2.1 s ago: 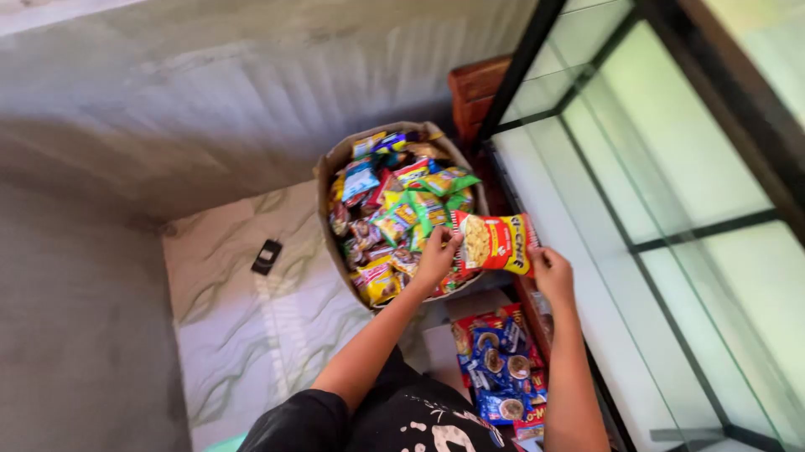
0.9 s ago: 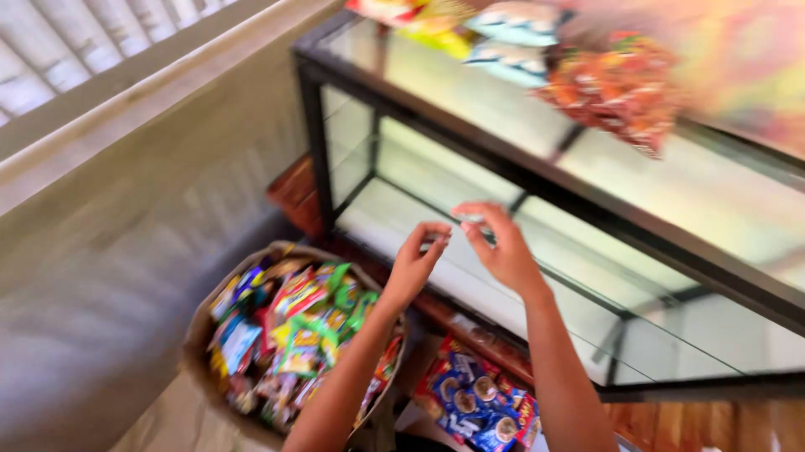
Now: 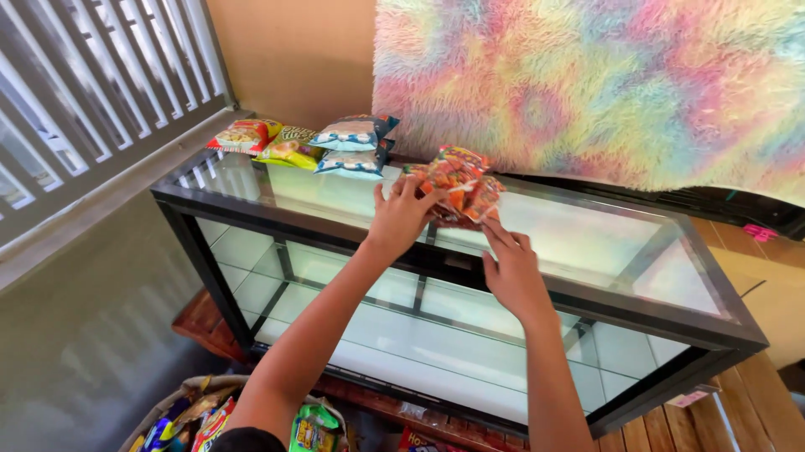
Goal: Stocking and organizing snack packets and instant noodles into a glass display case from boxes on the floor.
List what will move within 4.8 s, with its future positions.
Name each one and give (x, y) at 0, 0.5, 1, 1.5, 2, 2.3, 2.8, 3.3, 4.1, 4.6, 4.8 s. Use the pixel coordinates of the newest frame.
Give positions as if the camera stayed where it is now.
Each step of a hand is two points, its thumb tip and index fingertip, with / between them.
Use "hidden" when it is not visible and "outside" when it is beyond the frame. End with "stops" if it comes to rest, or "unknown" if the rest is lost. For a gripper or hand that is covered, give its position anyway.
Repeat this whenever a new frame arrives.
orange X-Sakto snack packet: (459, 188) (430, 250) (293, 366) outside outside stops
orange X-Sakto snack packet: hidden (482, 218) (482, 218) (482, 218) (482, 218) (482, 218) (482, 218) (497, 236) (288, 428) (245, 445) (213, 422)
left hand: (427, 214)/(444, 191) (376, 304)/(392, 291) (211, 421)/(203, 400) outside outside (254, 423)/(256, 408) (446, 288)/(451, 267) (470, 292)/(448, 255) outside outside outside
right hand: (483, 256)/(483, 230) (491, 248)/(493, 223) (312, 349)/(306, 336) (248, 443)/(256, 440) outside/(241, 445) (270, 398)/(262, 389) (496, 275)/(468, 259) (459, 340)/(458, 294) (310, 402)/(312, 414) outside outside/(221, 450)

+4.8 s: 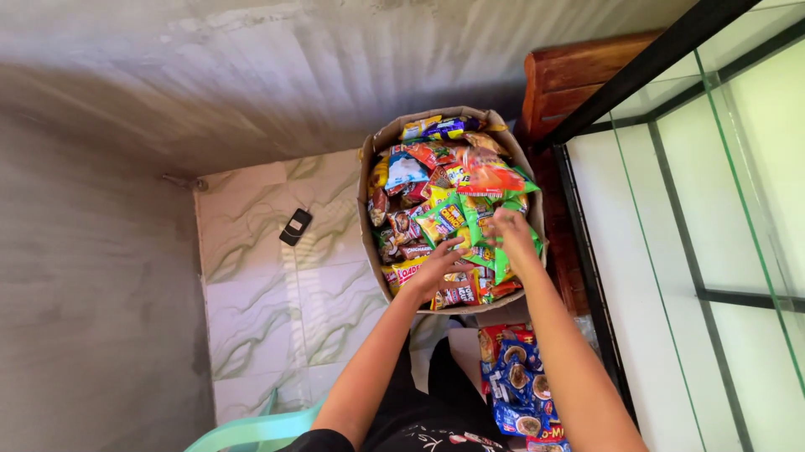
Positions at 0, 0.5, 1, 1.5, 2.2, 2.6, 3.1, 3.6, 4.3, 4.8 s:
orange X-Sakto snack packet: (488, 173) (443, 168) stops
orange X-Sakto snack packet: outside outside outside outside (506, 270) (472, 218) (443, 239) stops
left hand: (461, 252)/(462, 242) (597, 234)/(601, 222) outside outside (468, 252)/(453, 233) (420, 253)/(406, 243) (465, 230)/(465, 219) outside outside outside
right hand: (497, 213)/(496, 211) (613, 249)/(617, 233) outside outside (549, 279)/(545, 299) (498, 214)/(490, 225) (502, 238)/(497, 233) outside outside outside

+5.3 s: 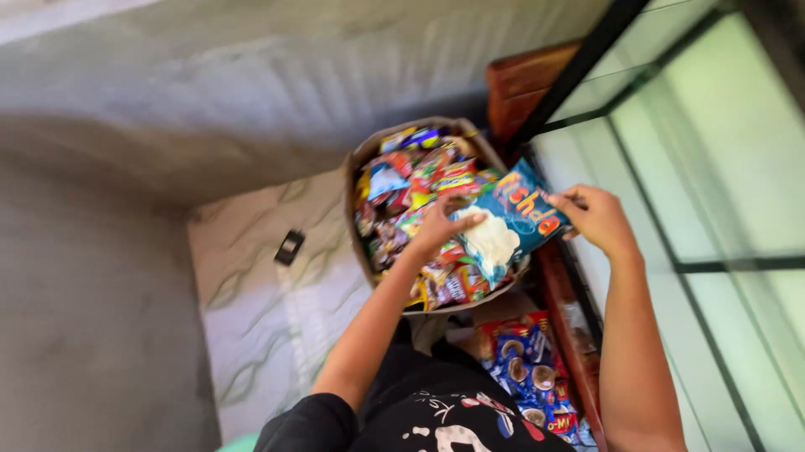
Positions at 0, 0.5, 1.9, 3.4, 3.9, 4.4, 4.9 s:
blue Fishda cracker bag: (507, 223) (451, 169) (440, 128) stops
blue Fishda cracker bag: hidden hidden (674, 211) (405, 175) stops
yellow-green onion rings packet: outside outside outside outside outside outside (538, 150)
left hand: (480, 222)/(470, 193) (410, 239)/(400, 237) (633, 200)/(664, 208) (730, 41)/outside outside outside (509, 149)/(506, 123)
right hand: (553, 200)/(555, 202) (499, 191)/(500, 192) (616, 310)/(662, 250) outside outside outside (579, 146)/(598, 120)

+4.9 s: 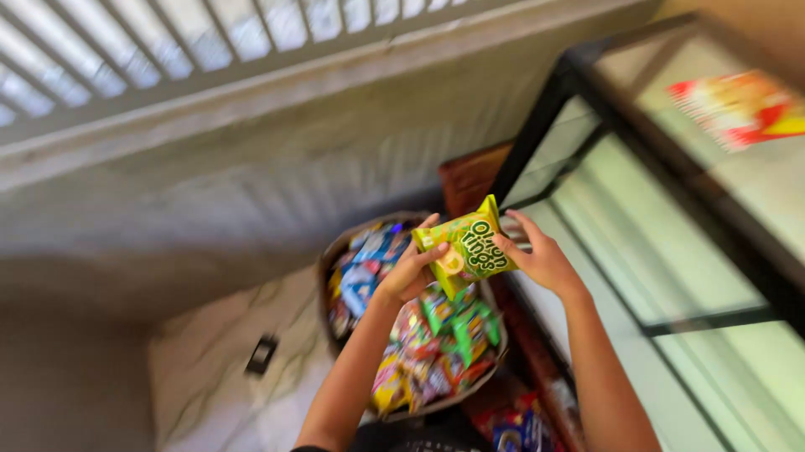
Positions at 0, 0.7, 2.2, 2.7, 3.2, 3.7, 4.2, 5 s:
yellow-green onion rings packet: (467, 246) (378, 263) stops
red and yellow Ri-Chee packet: (736, 108) hidden (443, 246) (401, 285) (411, 295) (403, 267) stops
left hand: (443, 244)/(438, 217) (368, 309)/(369, 299) (412, 237)/(438, 230) (376, 272)/(396, 265) (379, 292)/(401, 284) (417, 327)/(421, 326) (513, 417)/(520, 408) outside
right hand: (503, 235)/(516, 207) (453, 280)/(457, 286) (468, 270)/(457, 242) (384, 293)/(394, 257) (433, 288)/(434, 287) (502, 365)/(501, 356) outside outside

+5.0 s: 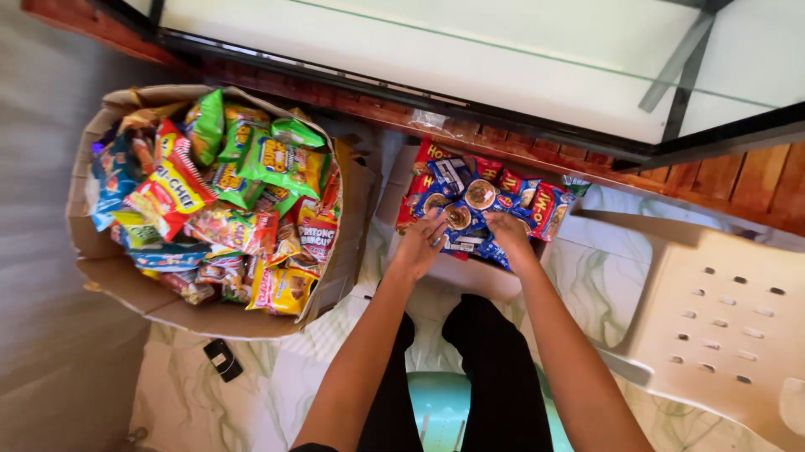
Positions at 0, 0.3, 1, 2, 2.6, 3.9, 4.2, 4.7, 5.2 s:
blue instant noodle packet: (478, 198) (478, 198) (472, 212) (505, 226) (550, 193) outside outside outside outside
left hand: (429, 221)/(436, 209) (443, 213)/(450, 201) (448, 204)/(452, 191) (461, 219)/(471, 211) (476, 195)/(472, 193) outside outside outside outside
right hand: (490, 223)/(486, 217) (476, 225)/(480, 197) (475, 238)/(482, 212) (540, 244)/(541, 237) (623, 208)/(619, 205) unknown

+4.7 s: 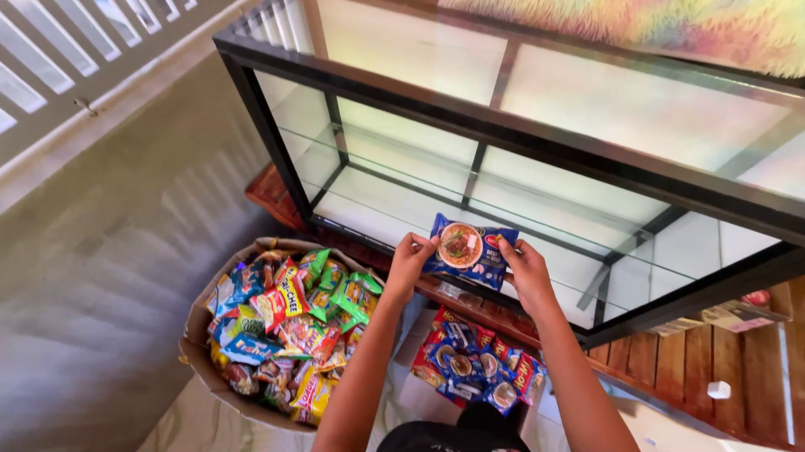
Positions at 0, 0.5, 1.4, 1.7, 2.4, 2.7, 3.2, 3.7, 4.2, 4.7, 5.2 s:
blue instant noodle packet: (469, 250) (474, 251) (586, 225) (606, 218) (615, 208) (616, 212) (615, 210) (632, 188) (673, 155) (663, 149) (665, 173)
left hand: (434, 239)/(429, 247) (438, 241)/(433, 248) (556, 215)/(560, 205) (589, 216)/(582, 203) (592, 208)/(587, 193) (591, 216)/(587, 195) (591, 216)/(596, 189) (610, 179)/(614, 161) (645, 158)/(657, 138) (647, 147)/(656, 135) (639, 193)/(657, 167)
right hand: (504, 245)/(500, 251) (510, 242)/(507, 249) (617, 226)/(619, 227) (633, 229)/(635, 221) (626, 232)/(637, 214) (633, 228)/(641, 217) (629, 229)/(642, 215) (664, 189)/(678, 178) (714, 165)/(709, 157) (670, 159)/(696, 139) (654, 202)/(672, 176)

